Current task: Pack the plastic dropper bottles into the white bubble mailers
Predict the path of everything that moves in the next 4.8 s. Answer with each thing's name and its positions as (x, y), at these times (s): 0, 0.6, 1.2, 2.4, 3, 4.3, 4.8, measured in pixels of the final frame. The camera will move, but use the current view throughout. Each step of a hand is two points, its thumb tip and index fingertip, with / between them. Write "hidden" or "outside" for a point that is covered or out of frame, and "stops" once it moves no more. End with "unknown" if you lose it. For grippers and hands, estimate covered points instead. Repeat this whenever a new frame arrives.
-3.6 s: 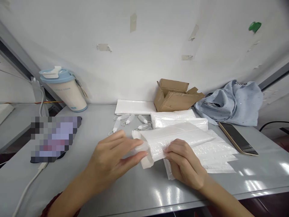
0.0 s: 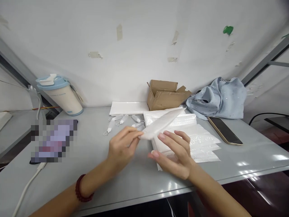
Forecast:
white bubble mailer: (162, 124) (171, 114) stops
white bubble mailer: (129, 108) (129, 108) (132, 107) (149, 137) (174, 126) (158, 137) (154, 129)
left hand: (138, 134)/(145, 136) (149, 115)/(150, 119) (130, 113)/(131, 111) (121, 117)/(129, 117) (126, 119)/(140, 124) (140, 141)/(132, 146) (118, 118)/(117, 128)
right hand: (154, 149)/(151, 151) (157, 132)/(161, 117) (158, 132)/(161, 118) (154, 134)/(158, 115) (168, 136)/(162, 144) (158, 146)/(148, 126) (160, 135)/(156, 121)

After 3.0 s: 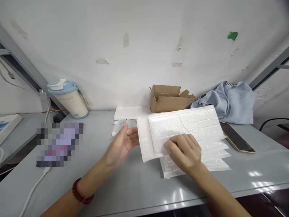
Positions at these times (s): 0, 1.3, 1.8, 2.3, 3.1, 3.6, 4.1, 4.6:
white bubble mailer: (181, 131) (163, 142) (158, 134) (158, 148) (154, 147) (156, 144) (157, 142) (161, 137)
left hand: (132, 123)/(145, 128) (145, 146)/(136, 152) (122, 122)/(121, 132) (114, 134)/(113, 138) (131, 153)/(130, 162) (137, 151)/(136, 170) (127, 135)/(131, 131) (128, 139)/(134, 141)
right hand: (174, 142)/(169, 151) (163, 152)/(153, 130) (165, 140)/(161, 125) (168, 151)/(157, 136) (167, 151)/(155, 139) (168, 149)/(157, 135) (168, 146)/(160, 133) (168, 141)/(162, 130)

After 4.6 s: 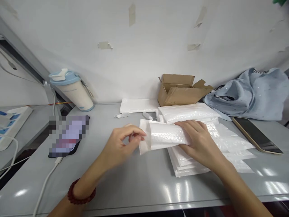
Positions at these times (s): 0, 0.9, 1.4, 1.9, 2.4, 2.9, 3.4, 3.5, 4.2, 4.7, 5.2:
white bubble mailer: (174, 134) (172, 137) (169, 142) (167, 142) (173, 133) (172, 134) (168, 142) (169, 142) (169, 144) (168, 140) (167, 141)
small white dropper bottle: (137, 123) (147, 134) hidden hidden hidden hidden hidden hidden hidden hidden hidden
small white dropper bottle: (123, 115) (123, 115) (123, 115) (123, 115) (124, 116) (144, 133) hidden hidden hidden hidden hidden
left hand: (137, 136)/(144, 138) (138, 135)/(144, 137) (143, 137)/(148, 139) (136, 130)/(141, 133) (119, 118)/(119, 121) (135, 131)/(137, 136) (147, 142)/(152, 150) (148, 144)/(150, 155) (142, 145)/(142, 157) (138, 131)/(136, 133) (155, 145)/(153, 143)
right hand: (180, 138)/(174, 125) (180, 140)/(173, 127) (176, 142)/(171, 129) (176, 142)/(170, 130) (177, 137)/(175, 126) (174, 138)/(172, 126) (175, 143)/(169, 131) (176, 144)/(168, 131) (175, 146)/(166, 135) (175, 142)/(169, 129) (175, 144)/(167, 124)

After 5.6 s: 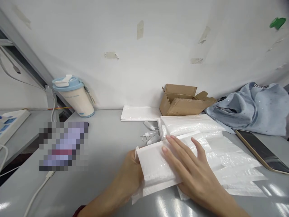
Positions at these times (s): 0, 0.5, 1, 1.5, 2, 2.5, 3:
white bubble mailer: (172, 162) (187, 154) (200, 160) (205, 166) (224, 118) (196, 121) (195, 119)
left hand: (165, 163)/(164, 163) (153, 150)/(164, 158) (159, 172)/(168, 167) (157, 169)/(172, 166) (190, 129)/(189, 137) (174, 121)/(173, 128) (142, 118)/(141, 114)
right hand: (181, 166)/(162, 150) (183, 170)/(166, 157) (186, 184)/(171, 180) (184, 195)/(171, 191) (198, 138)/(204, 120) (198, 133)/(195, 121) (201, 133)/(195, 126)

